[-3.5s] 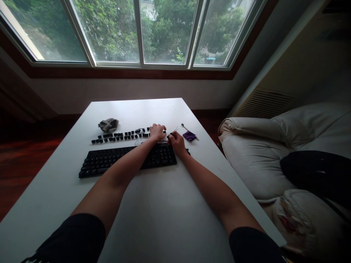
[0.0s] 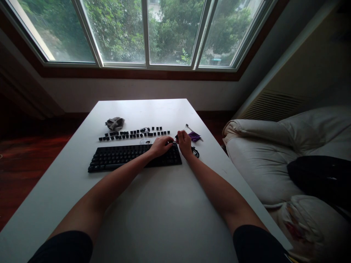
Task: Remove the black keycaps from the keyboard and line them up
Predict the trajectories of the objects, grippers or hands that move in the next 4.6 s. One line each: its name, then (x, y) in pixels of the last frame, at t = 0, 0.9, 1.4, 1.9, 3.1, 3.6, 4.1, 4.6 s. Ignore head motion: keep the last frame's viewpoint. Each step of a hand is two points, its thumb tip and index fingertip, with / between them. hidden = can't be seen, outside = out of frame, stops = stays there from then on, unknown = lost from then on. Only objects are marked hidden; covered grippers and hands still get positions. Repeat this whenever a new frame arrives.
black keycap: (173, 143) (168, 139) (167, 132) (170, 128) (173, 131) stops
left hand: (172, 144)/(174, 142) (170, 140)/(171, 137) (167, 133)/(169, 129) (171, 131)/(173, 129) (174, 132)/(175, 132) (174, 133)/(175, 132) (171, 133)/(174, 131) (172, 143)/(175, 143)

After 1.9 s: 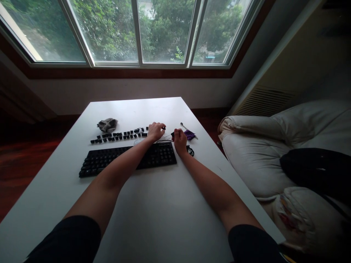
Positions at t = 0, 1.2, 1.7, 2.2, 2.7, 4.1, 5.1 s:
left hand: (165, 130)/(167, 128) (168, 132)/(169, 131) (168, 132)/(170, 131) (165, 132)/(168, 130) (166, 143)/(169, 142) (165, 146)/(168, 143) (166, 143)/(168, 141)
right hand: (176, 129)/(175, 135) (175, 130)/(174, 136) (175, 130)/(174, 136) (176, 129)/(176, 133) (175, 129)/(176, 135) (171, 129)/(174, 137) (181, 122)/(178, 133)

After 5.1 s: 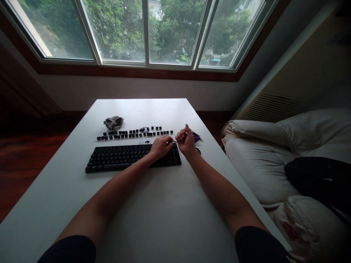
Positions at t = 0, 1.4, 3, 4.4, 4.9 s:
wire keycap puller: (177, 139) (182, 137) (183, 136) (180, 134) (176, 132)
black keycap: (173, 142) (167, 138) (176, 131) stops
left hand: (172, 143)/(174, 142) (169, 139)/(169, 138) (177, 131)/(178, 131) (162, 135)/(164, 132) (97, 149)/(99, 147)
right hand: (189, 123)/(185, 134) (188, 125)/(187, 134) (185, 129)/(182, 137) (181, 131)/(180, 134) (175, 131)/(172, 134)

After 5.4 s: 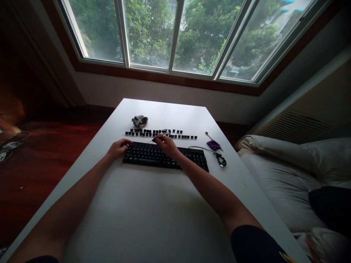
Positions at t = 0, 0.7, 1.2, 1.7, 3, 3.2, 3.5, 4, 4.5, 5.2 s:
wire keycap puller: (156, 139) (130, 137) (135, 135) (136, 137) (135, 138) (133, 138) (128, 141) (129, 141) (132, 140) (133, 138)
right hand: (157, 139)/(155, 140) (129, 137)/(131, 138) (132, 139)/(134, 132) (133, 137)/(136, 135) (135, 134)/(134, 139) (132, 136)/(132, 140) (125, 143)/(127, 144) (126, 141)/(128, 143) (131, 137)/(131, 141) (132, 137)/(133, 139)

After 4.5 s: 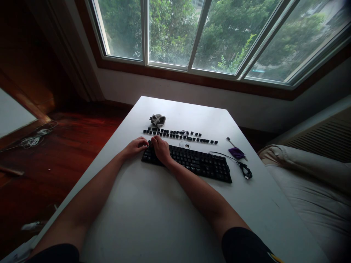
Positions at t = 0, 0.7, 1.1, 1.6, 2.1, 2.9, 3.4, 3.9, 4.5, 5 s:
wire keycap puller: (153, 140) (154, 139) (155, 138) (157, 137) (160, 136) (160, 133) (158, 134) (158, 138) (158, 140) (159, 137)
black keycap: hidden (151, 143) (151, 140) (150, 139) (143, 135) stops
left hand: (148, 147)/(149, 146) (149, 144)/(150, 142) (150, 142)/(151, 139) (149, 141)/(150, 138) (142, 137)/(142, 135) (140, 135)/(142, 132) (150, 143)/(151, 144) (150, 147)/(151, 146) (152, 149)/(152, 148) (154, 143)/(156, 143)
right hand: (153, 138)/(152, 141) (154, 137)/(154, 139) (157, 136)/(156, 136) (158, 137)/(157, 135) (159, 137)/(159, 136) (161, 135)/(160, 131) (157, 137)/(156, 135) (158, 139)/(157, 138) (157, 143)/(156, 141) (160, 138)/(160, 137)

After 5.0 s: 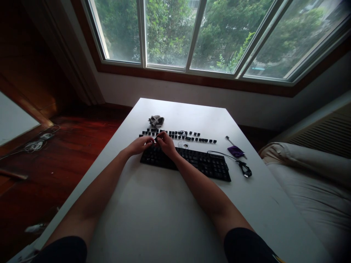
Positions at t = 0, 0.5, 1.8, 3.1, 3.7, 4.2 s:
black keycap: (154, 142) (152, 139) (145, 136) (145, 136) (145, 136) hidden
black keycap: hidden hidden hidden (157, 143) (156, 139) (151, 135)
left hand: (151, 144)/(155, 144) (152, 139)/(155, 141) (145, 137)/(148, 136) (156, 144)/(158, 145) (156, 139)/(159, 141) (152, 136)/(152, 134)
right hand: (158, 138)/(158, 137) (159, 137)/(159, 136) (160, 139)/(159, 138) (159, 140)/(159, 138) (162, 135)/(164, 133) (160, 136)/(161, 134)

